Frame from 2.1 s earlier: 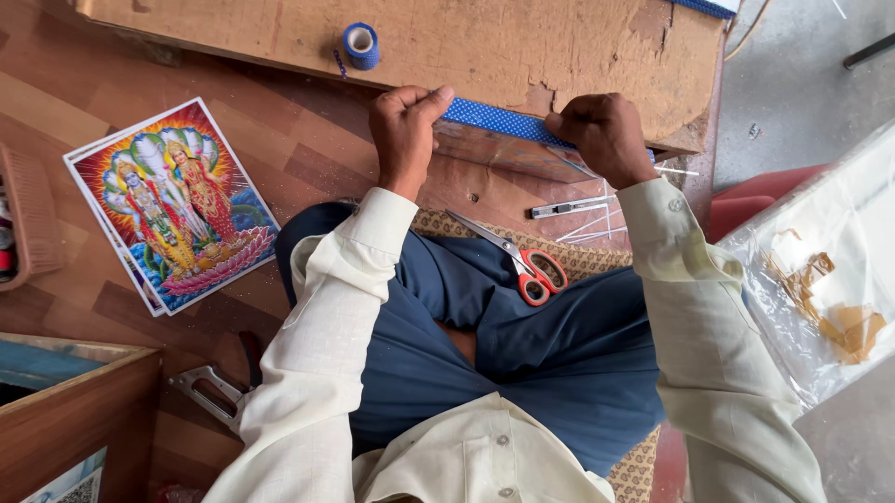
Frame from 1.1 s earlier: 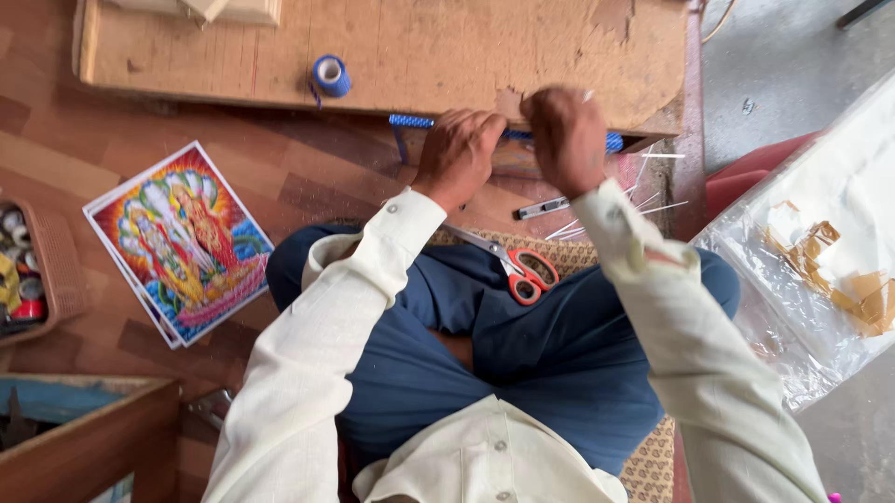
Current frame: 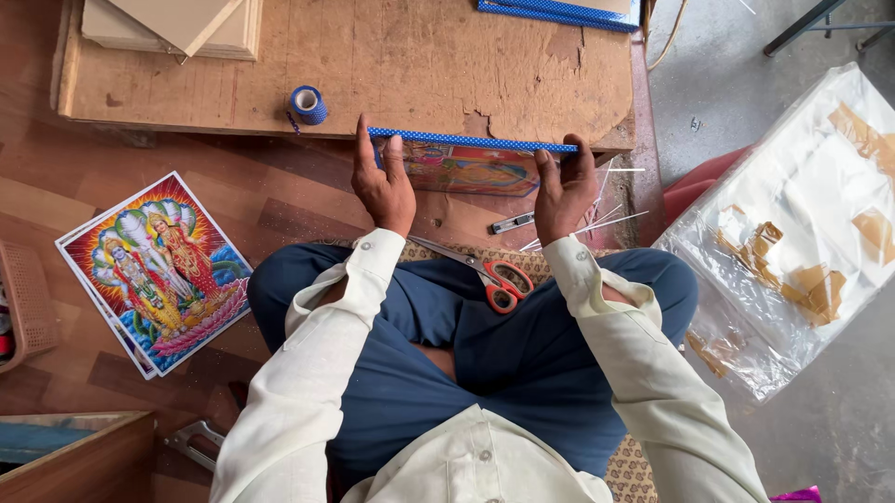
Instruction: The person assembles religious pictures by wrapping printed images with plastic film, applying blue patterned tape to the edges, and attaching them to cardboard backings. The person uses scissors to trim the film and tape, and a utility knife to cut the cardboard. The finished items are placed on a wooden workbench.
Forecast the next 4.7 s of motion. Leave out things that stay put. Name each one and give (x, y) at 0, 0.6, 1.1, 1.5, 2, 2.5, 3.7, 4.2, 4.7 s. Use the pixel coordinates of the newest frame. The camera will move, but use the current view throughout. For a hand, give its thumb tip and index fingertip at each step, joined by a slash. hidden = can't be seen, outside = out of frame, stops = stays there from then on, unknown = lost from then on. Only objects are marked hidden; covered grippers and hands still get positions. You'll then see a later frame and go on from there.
deity picture with blue taped border: (471, 162) (460, 170) (447, 157) (440, 156) (433, 157) (439, 159) outside outside outside
left hand: (396, 139)/(368, 119) (354, 96)/(353, 96) (351, 145)/(357, 138) (340, 148)/(343, 141) (338, 148)/(340, 141) (339, 133)/(343, 127) outside (485, 57)/outside (475, 38)/(475, 12)
right hand: (543, 150)/(564, 134) (559, 144)/(549, 145) (558, 148)/(528, 155) (542, 153)/(520, 148) (518, 167)/(512, 167) (535, 146)/(573, 130) (618, 26)/(624, 20) (590, 69)/(624, 31) (593, 64)/(626, 29)

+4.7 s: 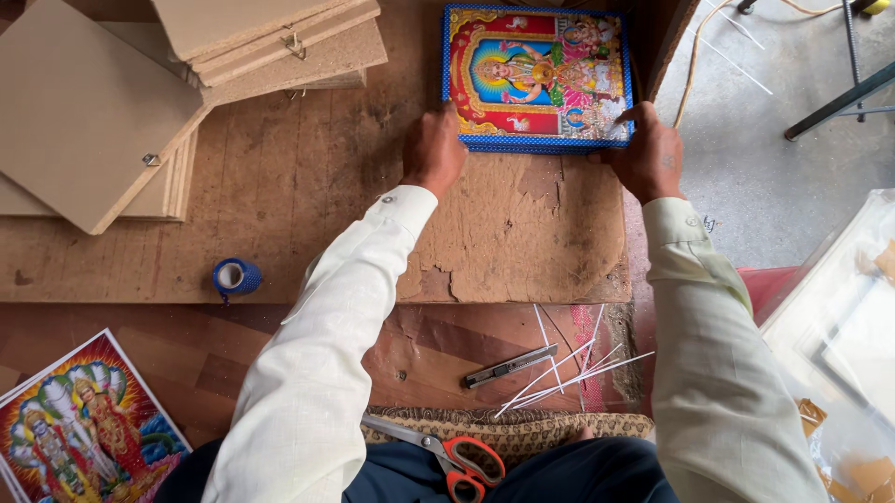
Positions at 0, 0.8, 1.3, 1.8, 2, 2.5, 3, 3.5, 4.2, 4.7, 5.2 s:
brown cardboard backing board: (80, 115) (80, 115) (82, 115) (64, 158) (109, 238) (395, 289) (405, 283) (400, 265) (369, 307) stops
Vishnu and Lakshmi print: (84, 426) (84, 426) (84, 426) (84, 426) (84, 426) (84, 426) (84, 426) (84, 426) (84, 426) (107, 421) outside
left hand: (454, 136)/(453, 110) (238, 192)/(208, 194) (136, 168)/(126, 172) (63, 209)/(52, 196) (95, 334)/(75, 311) (273, 271)/(248, 237) (363, 271)/(360, 270) (398, 268)/(350, 247) (217, 343)/(167, 354) (229, 360)/(178, 363) (77, 372)/(62, 373)
right hand: (587, 156)/(622, 120) (471, 357)/(476, 319) (468, 342)/(476, 315) (454, 320)/(463, 289) (454, 315)/(488, 249) (494, 284)/(490, 284) (475, 296)/(476, 298) (487, 293)/(481, 290) (546, 265)/(560, 248) (498, 369)/(500, 340) (440, 405)/(448, 364)

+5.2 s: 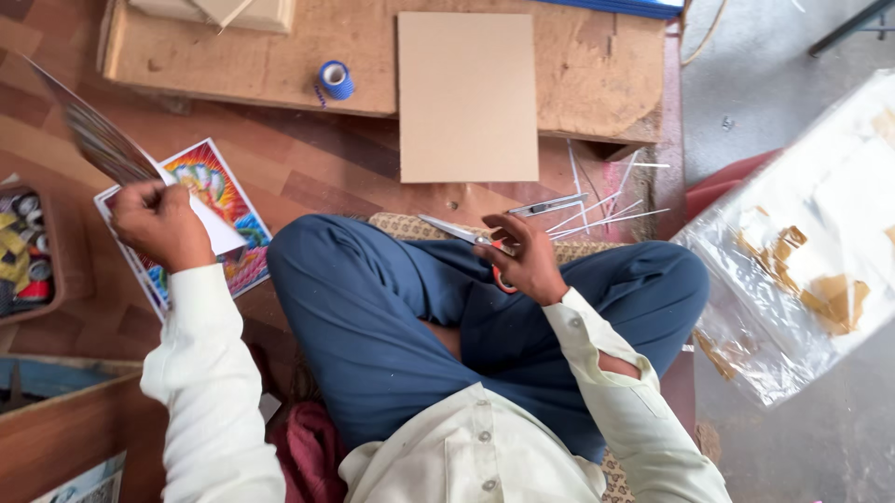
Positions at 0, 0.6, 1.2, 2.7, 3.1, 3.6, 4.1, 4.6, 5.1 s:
Vishnu and Lakshmi print: (126, 161) (448, 140) (460, 126) (467, 113) (468, 106) stops
orange-handled scissors: (478, 242) (478, 242) (498, 256) stops
left hand: (174, 181)/(164, 176) (513, 194)/(501, 186) (481, 200)/(480, 200) (427, 205)/(407, 153) (427, 191)/(412, 144) (427, 186)/(416, 142) (432, 186)/(418, 144) (437, 186)/(417, 144) (438, 188)/(420, 158)
right hand: (477, 251)/(485, 221) (503, 206)/(499, 198) (508, 285)/(510, 263) (516, 212)/(533, 160) (520, 201)/(536, 155) (517, 196)/(537, 146) (515, 191)/(538, 146) (514, 191)/(538, 145) (520, 190)/(536, 155)

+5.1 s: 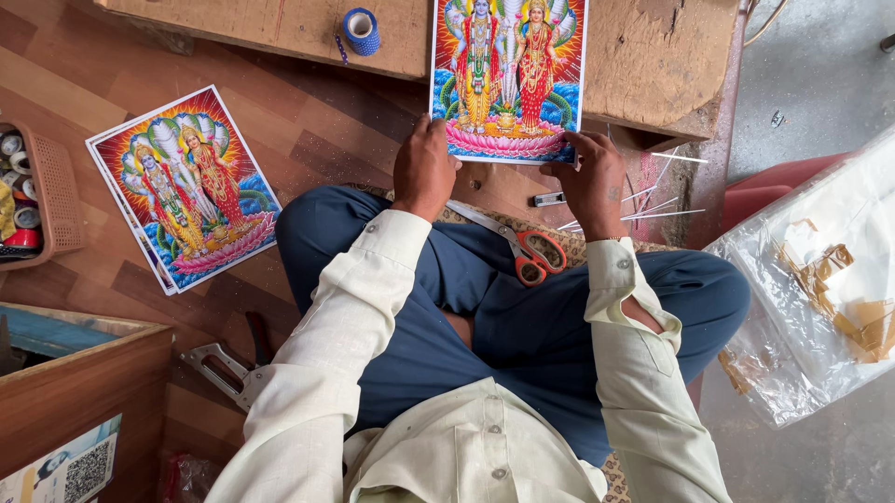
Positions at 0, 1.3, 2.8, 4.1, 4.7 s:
left hand: (457, 160)/(441, 125) (431, 156)/(427, 131) (698, 307)/(700, 306) (745, 336)/(764, 331) (745, 333)/(764, 324)
right hand: (544, 170)/(567, 134) (530, 159)/(569, 114) (723, 389)/(720, 382) (802, 248)/(843, 242) (635, 340)/(662, 323)

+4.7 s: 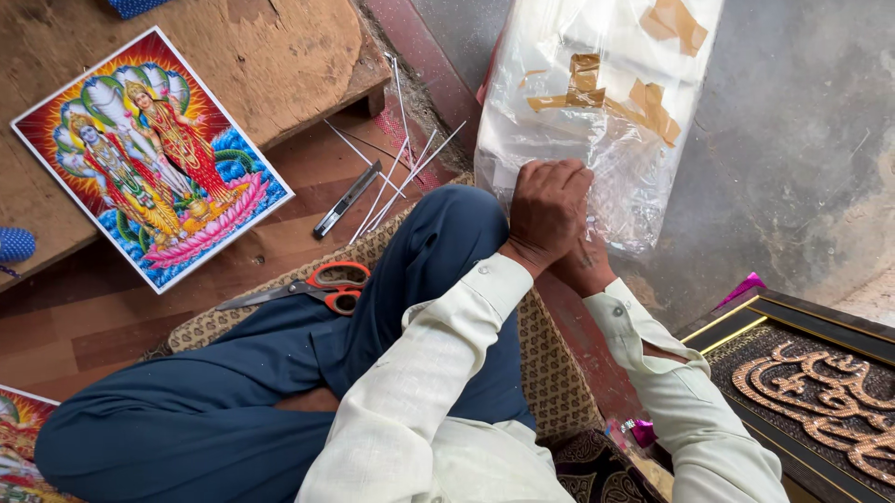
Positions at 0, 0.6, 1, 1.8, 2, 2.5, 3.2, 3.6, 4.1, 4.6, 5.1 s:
Vishnu and Lakshmi print: (151, 159) (151, 159) (151, 159) (151, 159) (151, 159) (179, 160) (190, 156) (196, 154) (201, 148) (208, 158) (203, 160)
clear plastic film sheet: (601, 210) (593, 213) (457, 191) (231, 155) (204, 141) (211, 147) (213, 147) (216, 144) (217, 140) (223, 153) (214, 156)
left hand: (583, 189)/(589, 171) (505, 220)/(503, 198) (308, 242)/(315, 235) (168, 205)/(163, 201) (201, 207)/(181, 198) (254, 241)/(208, 211) (247, 243)/(212, 223) (250, 235)/(212, 216) (245, 230)/(181, 205) (245, 238)/(205, 229) (236, 241)/(206, 235)
right hand: (543, 243)/(553, 213) (645, 213)/(634, 205) outside (258, 180)/(224, 177) (259, 215)/(232, 208) (347, 181)/(331, 132) (338, 180)/(332, 135) (341, 173)/(335, 134) (339, 174)/(332, 134) (333, 176)/(328, 134) (324, 182)/(319, 137)

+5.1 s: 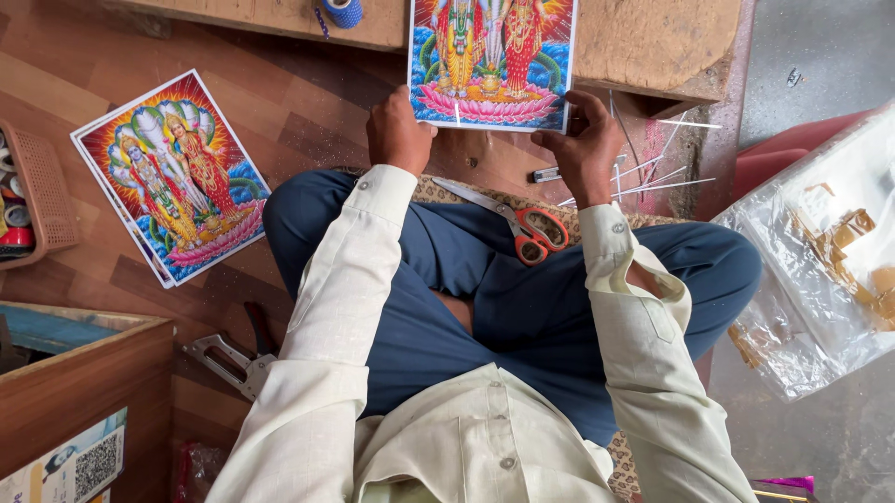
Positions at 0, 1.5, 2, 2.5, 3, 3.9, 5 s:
Vishnu and Lakshmi print: (491, 49) (493, 56) (493, 56) (493, 56) (488, 55) (475, 54) (471, 62)
clear plastic film sheet: (491, 50) (493, 56) (493, 56) (493, 56) (488, 55) (475, 54) (471, 62)
orange-handled scissors: (515, 219) (515, 219) (504, 217) (575, 230) (564, 207) (560, 187) (554, 187)
left hand: (432, 127)/(416, 105) (505, 80)/(513, 9) (511, 89)/outside (515, 94)/(524, 13) (502, 99)/(518, 0) (478, 103)/outside (480, 101)/(485, 11)
right hand: (534, 134)/(561, 96) (534, 183)/(556, 155) (516, 245)/(523, 226) (573, 232)/(561, 232) (540, 224)/(548, 232) (518, 218)/(539, 207) (523, 223)/(547, 207)

